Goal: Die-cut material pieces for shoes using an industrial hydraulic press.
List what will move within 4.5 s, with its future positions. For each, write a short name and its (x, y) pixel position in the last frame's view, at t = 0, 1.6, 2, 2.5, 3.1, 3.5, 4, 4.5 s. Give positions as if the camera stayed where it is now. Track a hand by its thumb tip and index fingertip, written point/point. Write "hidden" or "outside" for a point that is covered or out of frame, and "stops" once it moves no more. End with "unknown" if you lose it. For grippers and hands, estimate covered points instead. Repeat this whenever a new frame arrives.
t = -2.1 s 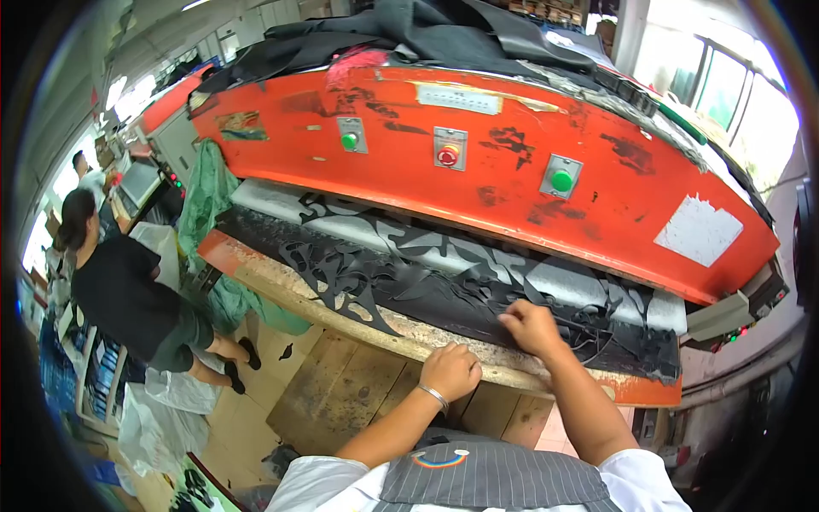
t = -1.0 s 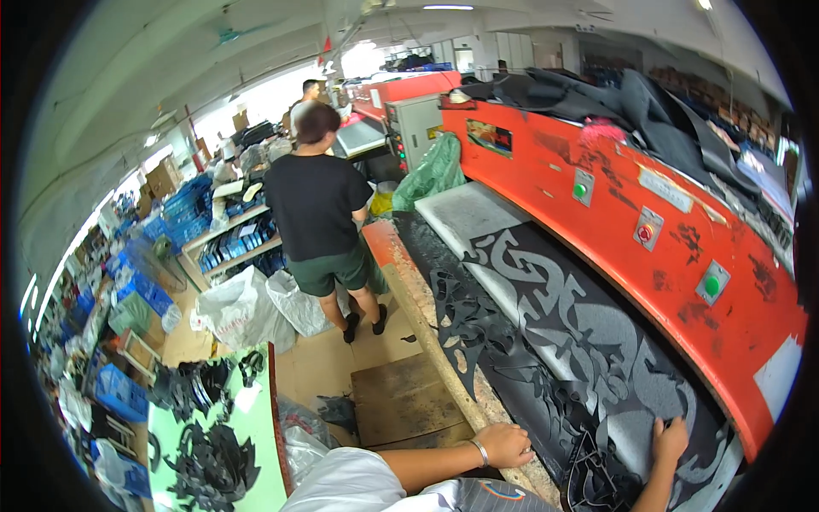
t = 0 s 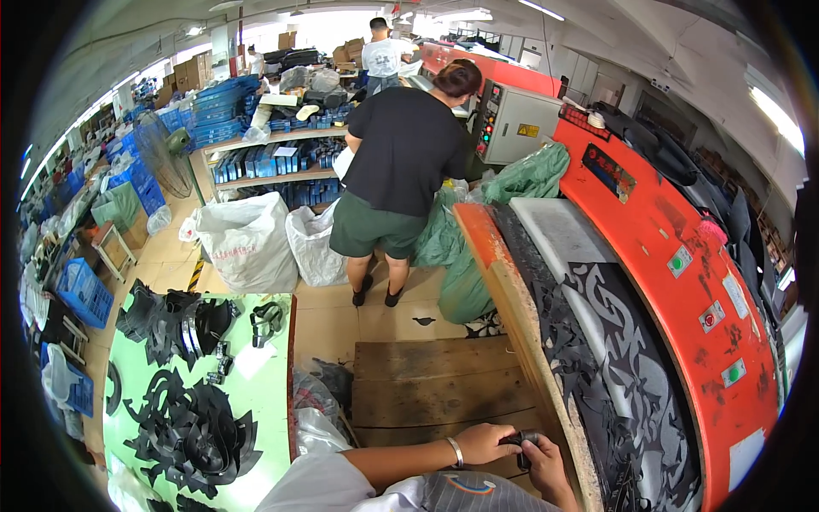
black leather sheet with cut-outs: (627, 378) (627, 378) (627, 378) (627, 378) (608, 367) (610, 384) stops
left hand: (518, 450)/(511, 440) (333, 327)/(332, 337) (469, 252)/(464, 255) (593, 290)/(598, 280) (595, 284)/(596, 284) (608, 287)/(604, 287) (612, 291)/(608, 292) (603, 289)/(597, 293)
right hand: (524, 443)/(519, 444) (625, 359)/(640, 354) (619, 366)/(633, 359) (618, 391)/(633, 384) (639, 376)/(645, 375) (645, 400)/(644, 402) (650, 398)/(655, 404) (653, 401)/(649, 408)

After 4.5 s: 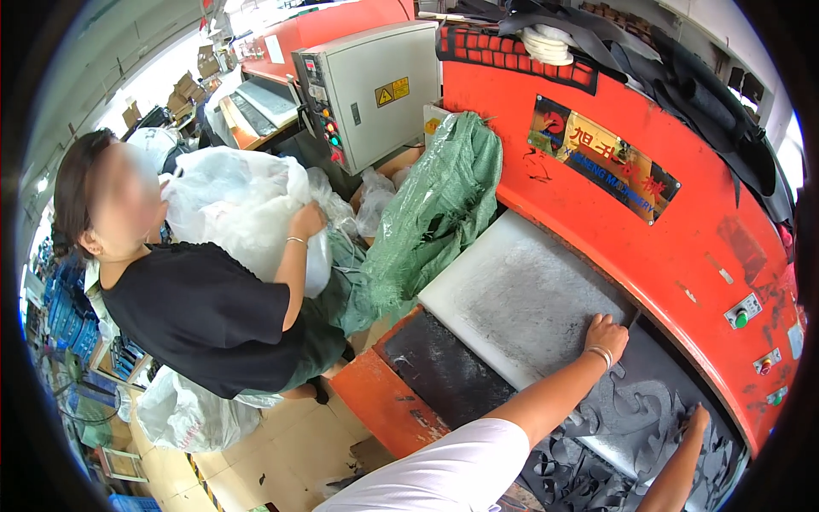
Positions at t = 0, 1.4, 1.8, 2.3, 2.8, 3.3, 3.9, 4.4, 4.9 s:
black leather sheet with cut-outs: (653, 403) (644, 411) (643, 401) (633, 390) (651, 406) (647, 411) (695, 444) (703, 453) (709, 457)
small black cut leather piece: hidden hidden hidden hidden (545, 370) (540, 359) (606, 475) outside (674, 492)
left hand: (625, 336)/(616, 341) (575, 386)/(560, 387) (576, 387)/(561, 389) (577, 391)/(560, 393) (550, 373)/(549, 366) (550, 368)/(547, 351) (651, 482)/(660, 457) outside (675, 501)/(678, 486)
right hand: (698, 400)/(694, 404) (659, 454)/(664, 459) (658, 455)/(668, 462) (658, 464)/(656, 475) (628, 461)/(638, 465) (674, 505)/(681, 501) unknown

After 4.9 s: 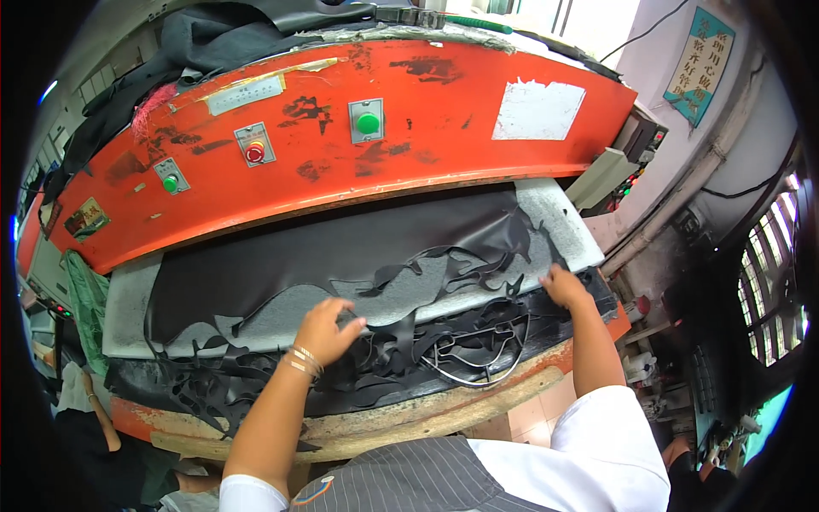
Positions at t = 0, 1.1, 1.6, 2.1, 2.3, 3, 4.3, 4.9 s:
large curved steel cutting die: (476, 352) (476, 352) (476, 352) (476, 352) (476, 352) hidden (202, 401) (178, 393)
black leather sheet with cut-outs: (346, 256) (350, 247) (304, 265) (263, 272) stops
small black cut leather piece: (346, 319) hidden hidden hidden (328, 488) hidden hidden hidden
left hand: (363, 324)/(351, 309) (393, 418)/(395, 385) (403, 421)/(407, 388) (344, 491)/(347, 474) (327, 493)/(332, 487) outside unknown
right hand: (541, 284)/(552, 287) (532, 247)/(544, 239) (523, 248)/(536, 235) unknown

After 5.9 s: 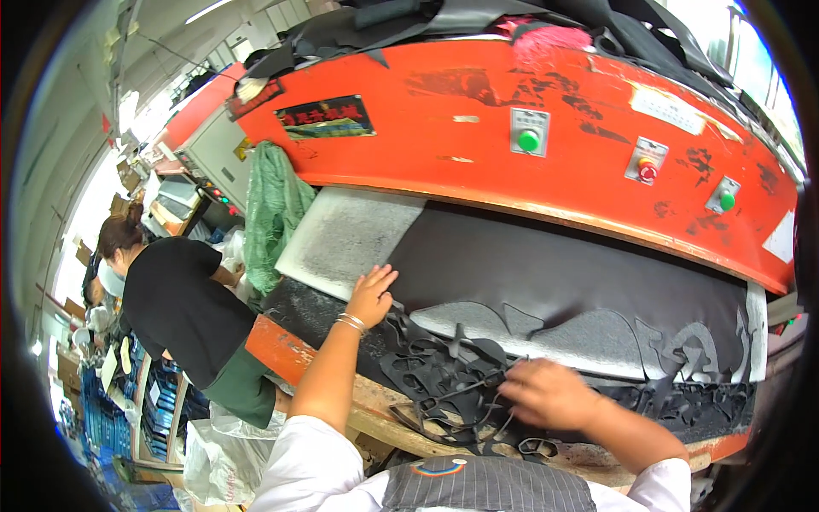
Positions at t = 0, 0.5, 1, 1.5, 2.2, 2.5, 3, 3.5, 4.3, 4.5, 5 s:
large curved steel cutting die: (463, 407) (448, 401) (488, 324) (446, 257) (440, 257) (456, 254) (458, 253) (492, 249) (472, 252) (467, 253) (454, 254)
left hand: (387, 295)/(396, 273) (415, 291)/(424, 268) (418, 294)/(431, 272) (401, 292)/(417, 273) (413, 249)/(410, 211) (421, 244)/(415, 206) (413, 239)/(413, 208) (479, 222)/(482, 218) (461, 389)/(443, 396) (456, 388)/(445, 393) (437, 319)/(438, 304)
right hand: (523, 407)/(515, 381) (481, 391)/(478, 381) (529, 312)/(540, 312) (468, 239)/(482, 240) (484, 273)/(517, 237) (488, 299)/(512, 272) (487, 296)/(510, 271) (705, 230)/(717, 231) (735, 130)/(745, 118) (528, 135)/(527, 105) (435, 258)/(429, 257)

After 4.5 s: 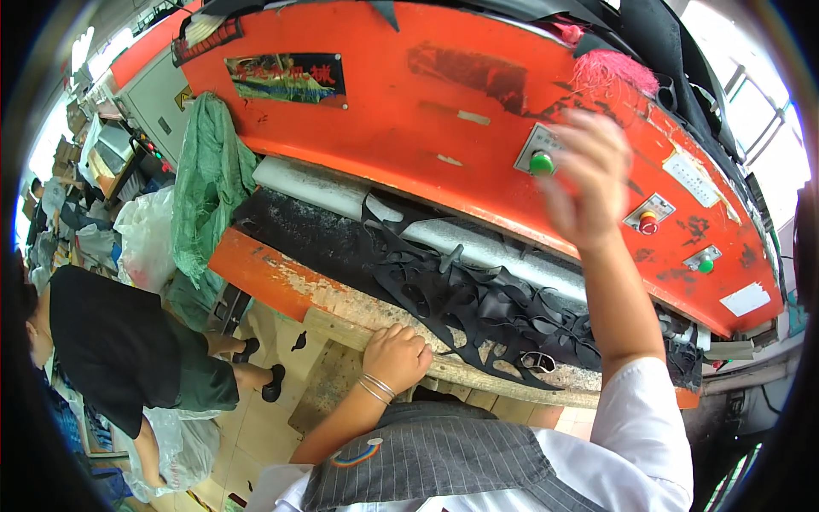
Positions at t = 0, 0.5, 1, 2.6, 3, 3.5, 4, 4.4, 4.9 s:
large curved steel cutting die: (442, 222) (429, 222) (488, 222) (474, 226) (488, 232) (488, 232) (488, 232) (488, 232) (460, 238)
left hand: (429, 350)/(419, 352) (410, 281)/(409, 264) (405, 252)/(403, 231) (405, 205)/(403, 198) (422, 194)/(415, 181) (552, 188)/(521, 197) (416, 357)/(406, 356) (408, 364)/(399, 365) (392, 369)/(389, 367)
right hand: (550, 170)/(565, 151) (406, 214)/(399, 209) (535, 181)/(540, 173) (502, 254)/(533, 220) (583, 253)/(614, 236) (704, 232)/(714, 243) (631, 233)/(652, 224) (522, 234)/(540, 217) (486, 252)/(513, 224)

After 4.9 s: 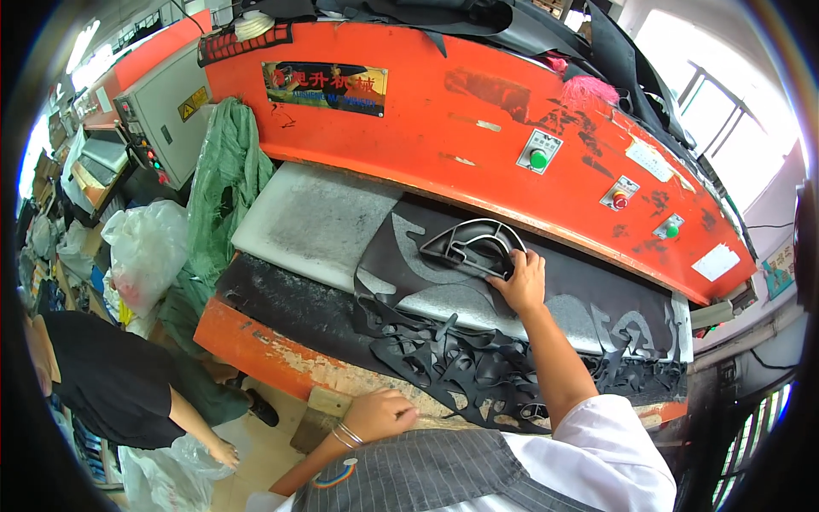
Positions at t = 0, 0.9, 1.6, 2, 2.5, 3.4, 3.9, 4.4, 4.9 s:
large curved steel cutting die: (476, 248) (510, 364) (592, 307) (563, 288) (562, 272) (546, 274) (551, 277) (554, 270) (579, 273)
left hand: (411, 409)/(404, 410) (470, 359)/(483, 359) (428, 379)/(410, 382) (215, 337)/(193, 330) (198, 318)/(182, 315) (519, 302)/(514, 291) (520, 302)/(515, 291) (519, 298)/(514, 286) (538, 184)/(526, 191)
right hand: (490, 282)/(513, 251) (478, 433)/(489, 356) (573, 339)/(577, 305) (564, 319)/(565, 286) (558, 303)/(560, 271) (544, 306)/(547, 269) (548, 299)/(567, 287) (551, 296)/(570, 278) (691, 221)/(706, 224)

